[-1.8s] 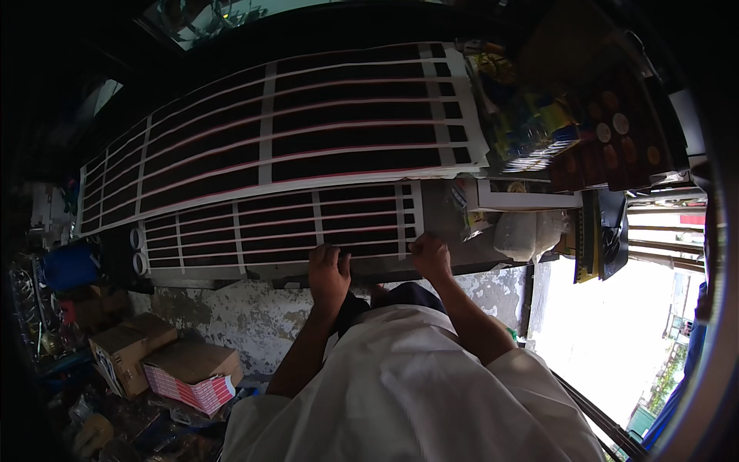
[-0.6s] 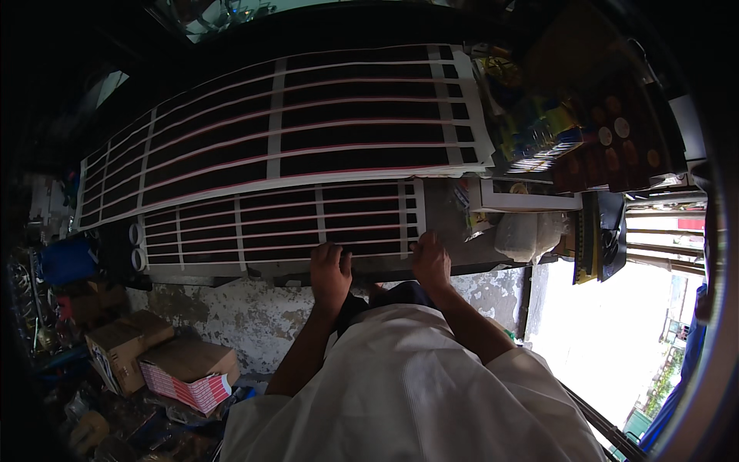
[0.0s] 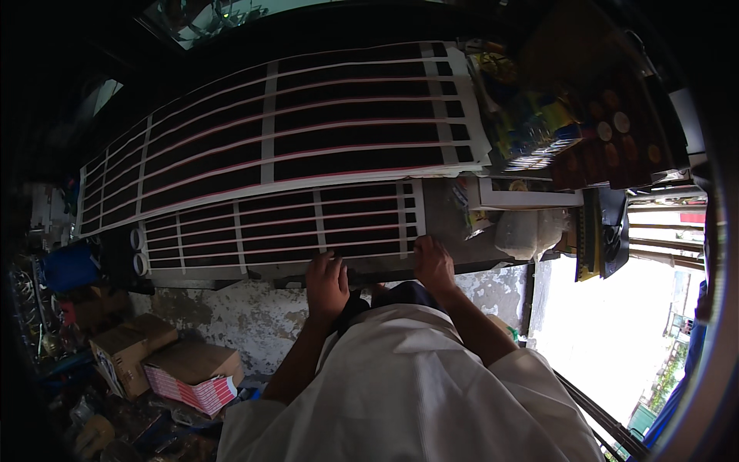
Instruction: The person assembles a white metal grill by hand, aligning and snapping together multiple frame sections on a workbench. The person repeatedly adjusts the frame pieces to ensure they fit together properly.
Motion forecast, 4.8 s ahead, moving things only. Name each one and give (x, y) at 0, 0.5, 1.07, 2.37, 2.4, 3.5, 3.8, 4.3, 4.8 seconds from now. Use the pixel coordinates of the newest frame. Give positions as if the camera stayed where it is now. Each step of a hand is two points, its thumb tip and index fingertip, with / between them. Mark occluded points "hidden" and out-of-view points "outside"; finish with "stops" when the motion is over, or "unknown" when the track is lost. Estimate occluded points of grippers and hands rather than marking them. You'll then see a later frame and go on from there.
left hand: (344, 268)/(340, 259) (355, 275)/(352, 265) (389, 269)/(389, 253) (398, 283)/(396, 256) (398, 284)/(396, 257) (392, 278)/(389, 251) stops

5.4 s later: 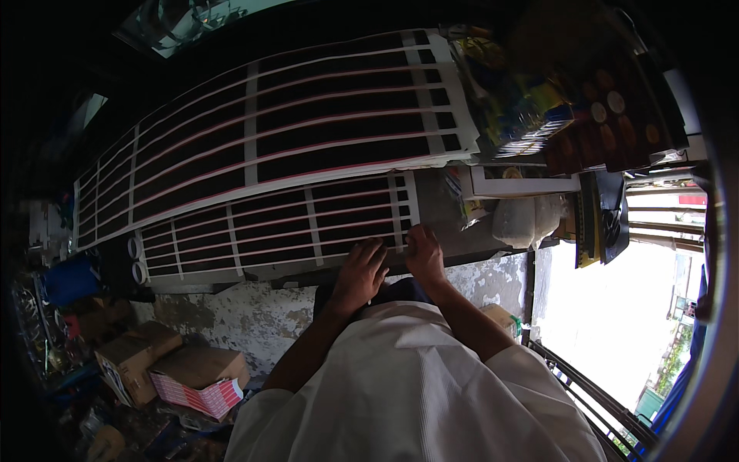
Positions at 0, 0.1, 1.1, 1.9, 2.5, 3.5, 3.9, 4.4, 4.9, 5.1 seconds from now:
left hand: (388, 271)/(385, 249) (387, 271)/(385, 249) (393, 248)/(394, 235) (396, 246)/(396, 239) (397, 246)/(397, 241) (368, 285)/(369, 272) (313, 258)/(306, 242) (327, 260)/(317, 239) stops
right hand: (412, 239)/(412, 233) (413, 242)/(411, 234) (413, 248)/(412, 234) (412, 246)/(411, 235) (410, 247)/(411, 234) (419, 238)/(422, 226) (408, 229)/(414, 222) stops

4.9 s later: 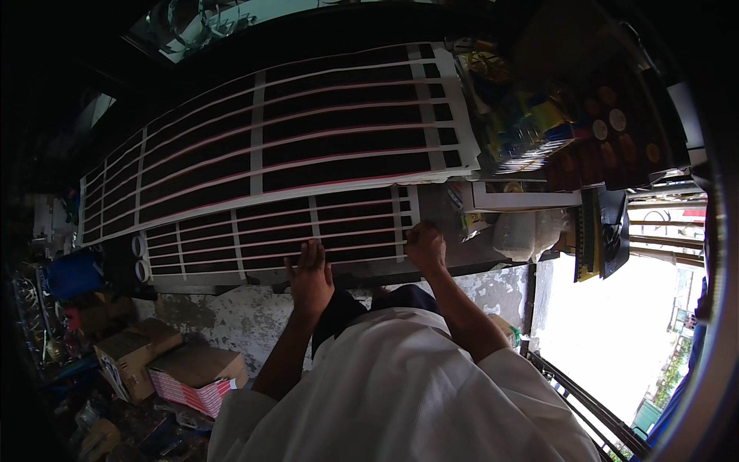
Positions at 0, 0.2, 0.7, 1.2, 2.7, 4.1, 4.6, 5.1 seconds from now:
left hand: (327, 266)/(320, 245) (328, 266)/(320, 246) (339, 251)/(333, 239) (344, 248)/(338, 237) (357, 244)/(345, 237) (376, 243)/(373, 240) (390, 242)/(390, 236) (390, 241)/(390, 233)

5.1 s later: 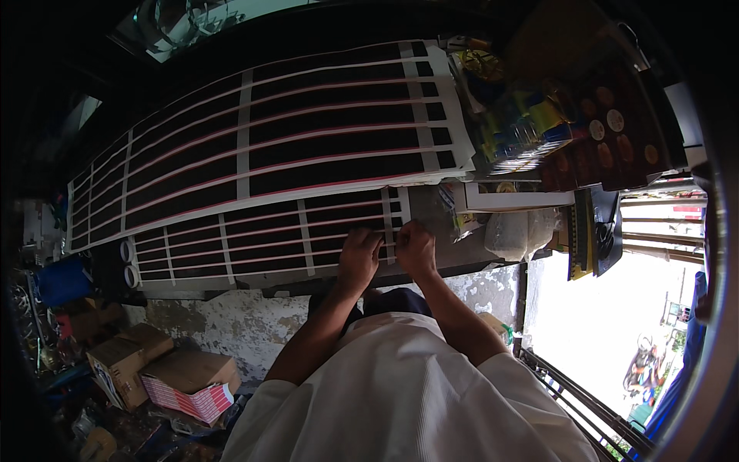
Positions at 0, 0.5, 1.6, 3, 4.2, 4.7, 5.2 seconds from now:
left hand: (380, 243)/(381, 235) (379, 245)/(381, 236) (343, 294)/(343, 282) (333, 251)/(323, 240) (374, 247)/(375, 239) (386, 247)/(387, 237) (383, 242)/(384, 236)

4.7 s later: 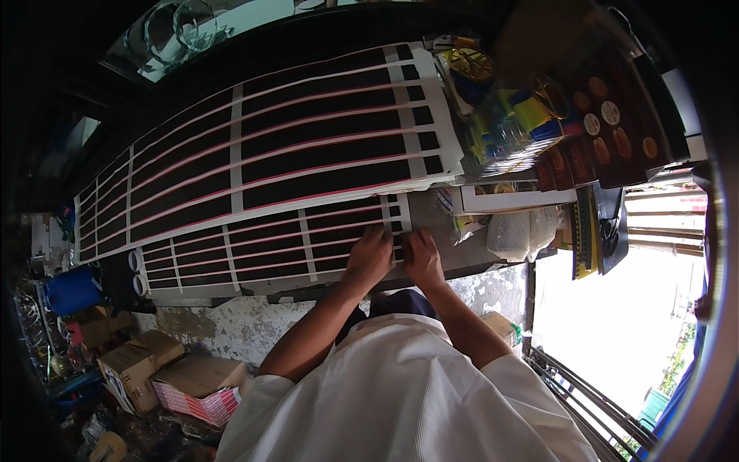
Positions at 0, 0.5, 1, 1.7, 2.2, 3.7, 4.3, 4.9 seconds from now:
left hand: (388, 251)/(388, 241) (385, 246)/(386, 240) (393, 244)/(393, 239) (392, 244)/(391, 241) (389, 243)/(389, 239) (303, 262)/(299, 247) stops
right hand: (410, 246)/(405, 235) (409, 246)/(404, 236) (409, 246)/(406, 237) (410, 245)/(405, 237) (410, 244)/(404, 236) (401, 229)/(406, 222) (405, 225)/(408, 219) (408, 227)/(404, 222)

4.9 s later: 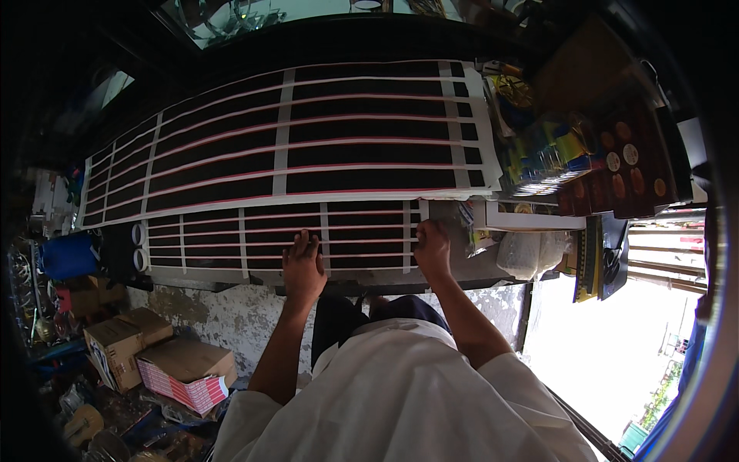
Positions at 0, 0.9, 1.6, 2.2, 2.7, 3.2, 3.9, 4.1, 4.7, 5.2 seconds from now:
left hand: (317, 257)/(314, 237) (349, 259)/(347, 243) (338, 245)/(346, 229) (378, 241)/(380, 230) (391, 239)/(390, 230) (394, 238)/(391, 230) (390, 247)/(389, 233) stops

